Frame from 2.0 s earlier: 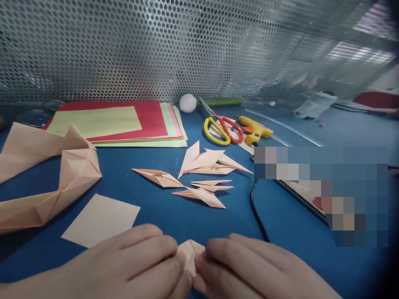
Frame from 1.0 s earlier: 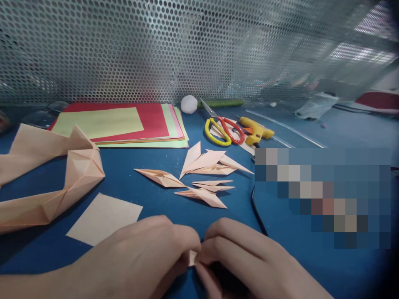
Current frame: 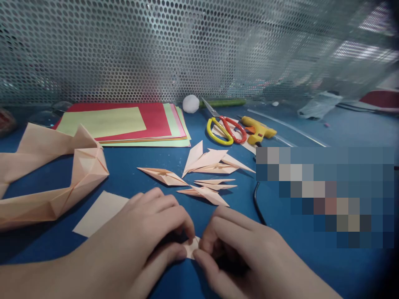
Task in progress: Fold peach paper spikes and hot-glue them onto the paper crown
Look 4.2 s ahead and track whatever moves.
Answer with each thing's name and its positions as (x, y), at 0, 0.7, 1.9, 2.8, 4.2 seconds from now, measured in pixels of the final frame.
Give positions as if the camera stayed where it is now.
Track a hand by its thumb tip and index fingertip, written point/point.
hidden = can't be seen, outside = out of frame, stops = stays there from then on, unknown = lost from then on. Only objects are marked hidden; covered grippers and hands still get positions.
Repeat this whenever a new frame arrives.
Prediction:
left hand: (180, 238)/(188, 250) (175, 235)/(191, 247) (180, 240)/(185, 252) (177, 236)/(183, 251) (166, 269)/(183, 267)
right hand: (206, 245)/(208, 265) (213, 246)/(184, 258) (207, 244)/(195, 256) (204, 245)/(199, 262) (211, 250)/(215, 273)

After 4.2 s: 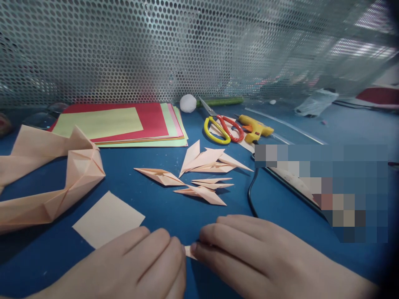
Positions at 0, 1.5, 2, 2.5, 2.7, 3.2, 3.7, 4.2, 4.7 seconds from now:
folded peach paper spike: (191, 252) (195, 252) (196, 253) (197, 252) (197, 253) (203, 254) (208, 256) (199, 267) (197, 270)
left hand: (161, 270)/(179, 267) (144, 264)/(177, 254) unknown
right hand: (205, 250)/(211, 272) (204, 257)/(212, 274) (207, 251)/(207, 270) (203, 249)/(207, 262) (208, 253)/(205, 264) (211, 261)/(195, 268) (188, 270)/(196, 265) (195, 279)/(193, 260) (186, 250)/(180, 258)

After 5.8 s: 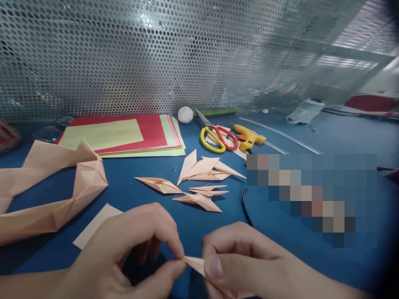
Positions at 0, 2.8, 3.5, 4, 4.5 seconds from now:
folded peach paper spike: (201, 267) (194, 250) (197, 246) (198, 253) (195, 254)
left hand: (176, 247)/(179, 255) (187, 241)/(182, 256) (188, 229)/(179, 243) (194, 235)/(178, 241) (196, 234)/(177, 242)

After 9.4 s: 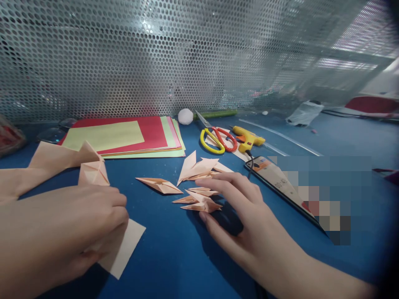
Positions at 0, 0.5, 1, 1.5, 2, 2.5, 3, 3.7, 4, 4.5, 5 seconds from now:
small peach paper square: hidden hidden (182, 265) (183, 248) (185, 255) (185, 250) (185, 253) (186, 259) (187, 250) (186, 253) (186, 258)
right hand: (208, 204)/(194, 187) (208, 207)/(193, 189) (184, 276)/(172, 248) (187, 246)/(183, 246) (190, 249)/(188, 252) (188, 243)/(181, 247) (185, 246)/(187, 266) (182, 243)/(189, 272) (191, 231)/(172, 253) (185, 238)/(196, 278) (189, 241)/(208, 280)

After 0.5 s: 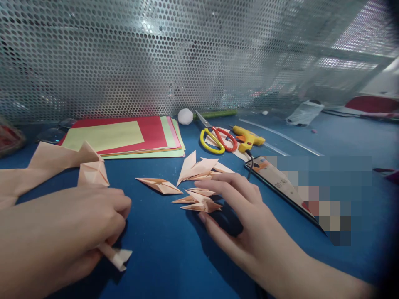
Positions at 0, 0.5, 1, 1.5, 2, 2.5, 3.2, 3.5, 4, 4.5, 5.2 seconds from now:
small peach paper square: hidden (181, 266) (183, 249) (185, 255) (185, 250) (185, 254) (185, 259) (187, 250) (186, 254) (185, 258) (182, 269)
right hand: (208, 207)/(193, 189) (184, 277)/(172, 248) (186, 246)/(182, 247) (190, 250)/(188, 252) (188, 243)/(181, 247) (184, 246)/(187, 266) (182, 243)/(189, 273) (190, 231)/(171, 253) (185, 238)/(195, 279) (189, 241)/(208, 280) (185, 258)/(202, 291)

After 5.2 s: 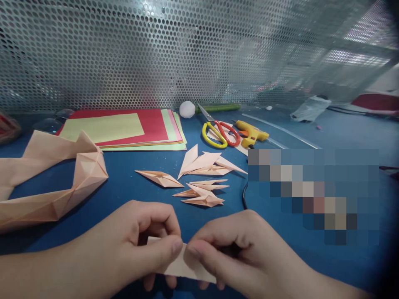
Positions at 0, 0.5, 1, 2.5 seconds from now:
small peach paper square: (182, 262) (185, 258) (191, 260) (201, 248)
left hand: (201, 259)/(178, 263) (200, 249)/(174, 261) (196, 245)/(170, 257) (188, 234)/(183, 229)
right hand: (185, 251)/(202, 284) (189, 252)/(199, 272) (196, 235)/(209, 261) (189, 277)/(184, 231)

